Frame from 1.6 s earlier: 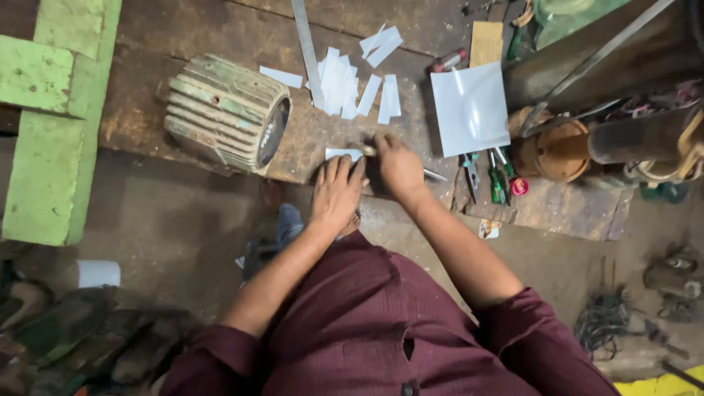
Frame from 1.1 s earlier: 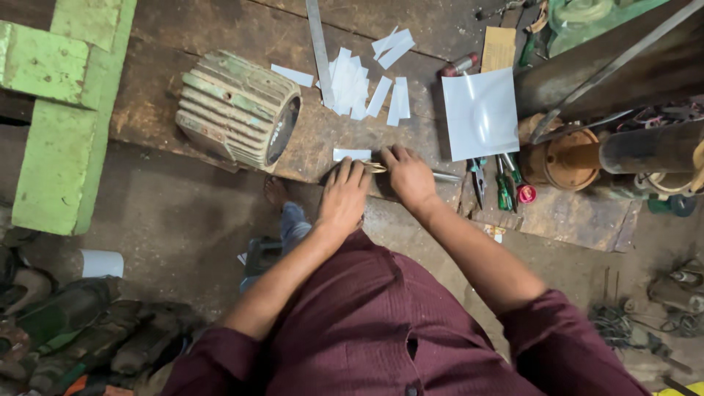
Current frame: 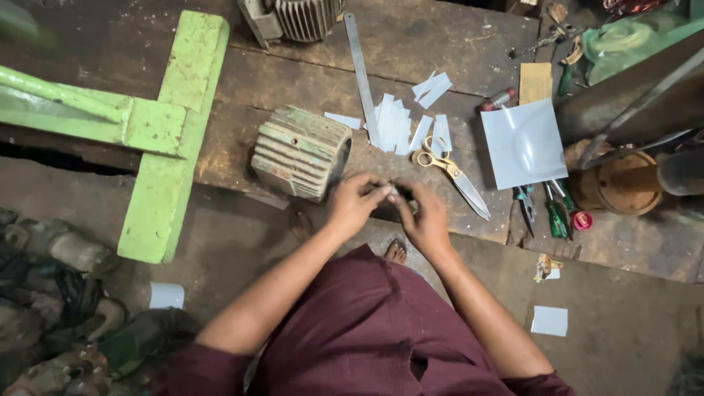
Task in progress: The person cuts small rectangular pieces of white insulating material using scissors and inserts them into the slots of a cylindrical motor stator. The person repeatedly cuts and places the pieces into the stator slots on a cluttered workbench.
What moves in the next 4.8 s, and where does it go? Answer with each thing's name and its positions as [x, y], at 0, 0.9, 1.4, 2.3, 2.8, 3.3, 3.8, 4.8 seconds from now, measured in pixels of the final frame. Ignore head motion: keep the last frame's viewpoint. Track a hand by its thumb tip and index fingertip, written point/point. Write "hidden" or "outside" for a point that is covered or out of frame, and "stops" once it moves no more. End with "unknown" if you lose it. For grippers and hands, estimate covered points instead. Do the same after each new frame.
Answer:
ribbed motor stator: [301, 153] [301, 153] [302, 153] [303, 153] [304, 152] [334, 148] [353, 137] [369, 131]
white insulation strip: [391, 191] hidden hidden [342, 163] hidden hidden hidden hidden
left hand: [387, 190]/[381, 186] [295, 182]/[268, 153] [298, 186]/[269, 153] [297, 188]/[269, 151] [300, 189]/[246, 132] [329, 183]/[289, 166] [301, 162]/[297, 148] [315, 140]/[322, 133]
right hand: [392, 198]/[396, 182] [341, 167]/[342, 159] [341, 164]/[342, 151] [352, 171]/[344, 156] [352, 166]/[342, 152] [368, 134]/[356, 130] [376, 144]/[373, 136] [404, 132]/[396, 125]

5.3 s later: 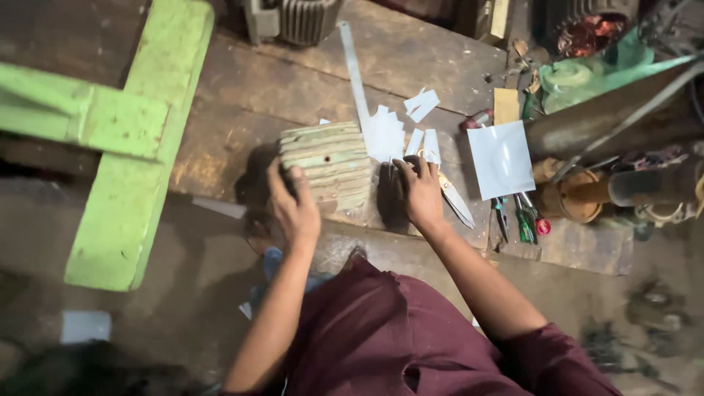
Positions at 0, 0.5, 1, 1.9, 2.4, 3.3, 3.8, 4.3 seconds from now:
ribbed motor stator: [326, 167] [294, 144] [295, 146] [308, 155] [294, 157] stops
white insulation strip: hidden [382, 164] [384, 210] [405, 207] [432, 237] [428, 228] [406, 238] [426, 236]
left hand: [295, 168]/[284, 155] [250, 101]/[250, 115] [318, 187]/[271, 154] [344, 161]/[321, 115] [423, 236]/[423, 227] [426, 228]/[420, 221] [408, 249]/[413, 219] [417, 236]/[421, 229]
right hand: [400, 181]/[395, 159] [373, 203]/[377, 183] [387, 243]/[382, 227] [426, 204]/[430, 198] [445, 248]/[444, 237] [435, 231]/[437, 227] [415, 242]/[419, 235] [435, 250]/[441, 241]

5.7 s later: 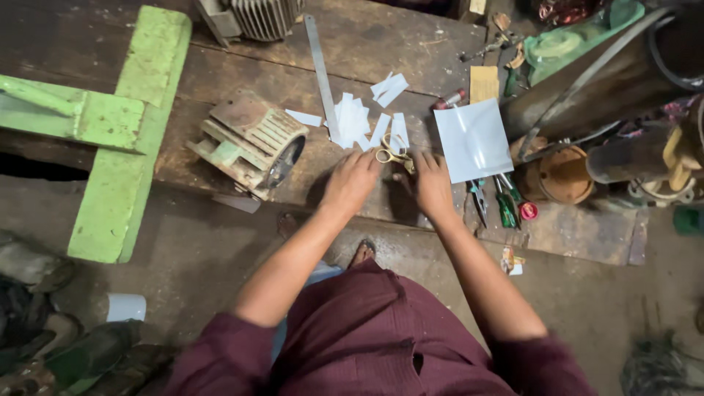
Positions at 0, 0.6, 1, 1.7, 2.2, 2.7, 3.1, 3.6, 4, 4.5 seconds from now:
brass-handled scissors: [409, 165] [413, 193] [413, 197] [414, 193] [415, 188] [403, 195] [404, 186] [414, 164] stops
white insulation strip: hidden [359, 180] [360, 179] [390, 190] [371, 184] [355, 180] [352, 178] [331, 190] [311, 202] [292, 169]
left hand: [372, 168]/[375, 155] [367, 212]/[373, 187] [368, 213]/[374, 190] [389, 207]/[383, 196] [371, 167]/[374, 157] [360, 211]/[367, 186] [365, 204]/[370, 179] [358, 181]/[365, 169] [302, 195]/[302, 192] [267, 225]/[266, 213]
right hand: [396, 173]/[409, 154] [396, 186]/[391, 169] [394, 193]/[389, 177] [392, 185]/[393, 183] [388, 171]/[404, 158] [391, 189]/[387, 169] [385, 182]/[377, 165] [384, 182]/[391, 155] [313, 211]/[312, 190] [290, 169]/[292, 163]

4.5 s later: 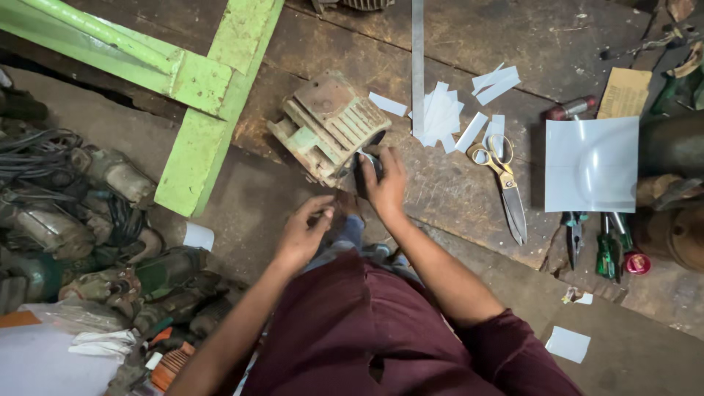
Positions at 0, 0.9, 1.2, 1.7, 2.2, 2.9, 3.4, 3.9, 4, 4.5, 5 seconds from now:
ribbed motor stator: [331, 128] [331, 128] [331, 128] [332, 127] [338, 132] [347, 133] [335, 139] [336, 149] [336, 149] [342, 141] [338, 138]
white insulation strip: hidden hidden hidden hidden hidden hidden hidden hidden hidden [422, 208] [441, 263]
left hand: [331, 212]/[332, 198] [313, 217]/[312, 204] [296, 191]/[293, 178] [312, 174]/[304, 124] [352, 179]/[338, 161] [326, 156]/[325, 147] [325, 144]/[326, 142] [297, 125]/[298, 116] [268, 136]/[271, 132] [350, 162]/[335, 163] [433, 264]/[438, 253]
right hand: [365, 158]/[368, 152] [364, 164]/[370, 157] [361, 163]/[367, 158] [358, 161]/[364, 156] [397, 105]/[367, 120] [384, 88]/[370, 101] [383, 92]/[368, 101] [406, 142]/[418, 127] [431, 153]/[443, 131] [437, 232]/[436, 221] [448, 270]/[456, 261]

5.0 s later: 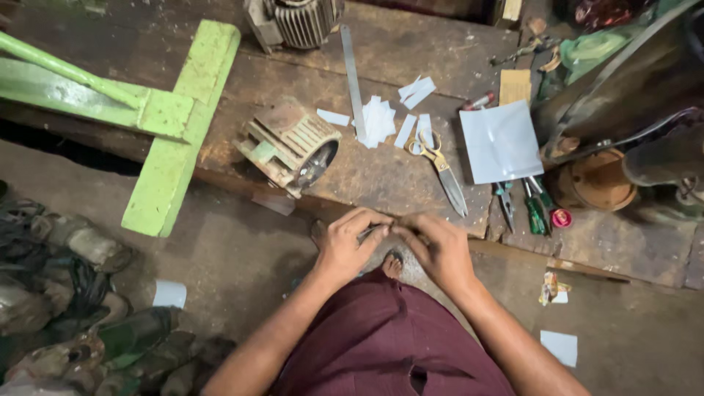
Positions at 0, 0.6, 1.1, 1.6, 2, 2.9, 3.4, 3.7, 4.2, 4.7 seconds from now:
brass-handled scissors: [440, 163] [440, 163] [440, 163] [440, 163] [440, 163] [440, 163] [435, 156] [439, 192] [438, 189] [439, 201]
white insulation strip: [391, 228] [393, 205] [371, 173] [347, 169] [355, 171] [392, 191] [387, 182] [384, 179] [388, 178] [401, 178]
left hand: [384, 230]/[386, 220] [388, 206]/[391, 200] [364, 168]/[363, 164] [352, 175]/[353, 155] [349, 170]/[356, 163] [387, 186]/[386, 184] [400, 180]/[404, 173] [393, 207]/[401, 180] [397, 208]/[403, 184] [406, 204]/[418, 194]
right hand: [398, 233]/[402, 224] [397, 212]/[406, 206] [375, 183]/[381, 175] [367, 178]/[374, 166] [355, 186]/[360, 174] [396, 198]/[401, 193] [428, 157]/[442, 129] [410, 181]/[418, 165] [415, 179]/[408, 160] [412, 182]/[412, 190]

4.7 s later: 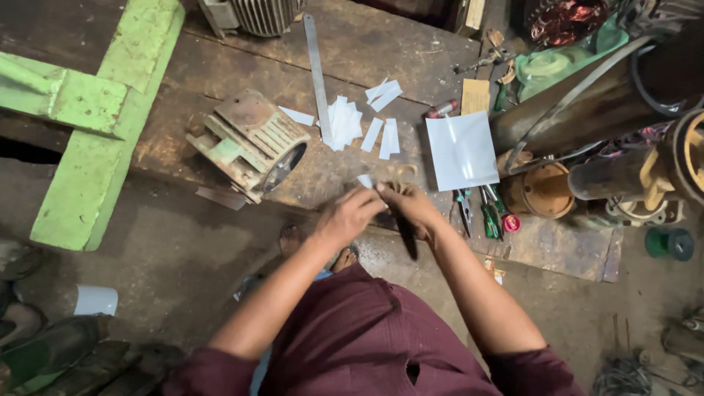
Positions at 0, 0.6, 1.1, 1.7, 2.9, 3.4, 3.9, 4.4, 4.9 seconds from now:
brass-handled scissors: [403, 207] [411, 200] [403, 206] [413, 189] [404, 177] stops
white insulation strip: [366, 183] [384, 169] [356, 184] [356, 183] hidden [286, 180] [284, 179] hidden hidden
left hand: [371, 210]/[384, 201] [374, 175]/[375, 164] [363, 215]/[371, 194] [367, 209]/[371, 189] [248, 227]/[248, 220] [229, 233]/[231, 226] [211, 213]/[212, 207] [210, 124]/[218, 126] [232, 134]/[239, 141]
right hand: [377, 187]/[376, 194] [390, 187]/[396, 174] [383, 191]/[385, 175] [389, 176]/[383, 162] [282, 178]/[285, 171] [280, 182]/[292, 174] [285, 188]/[291, 182] [280, 184]/[284, 177] [280, 204]/[279, 187]

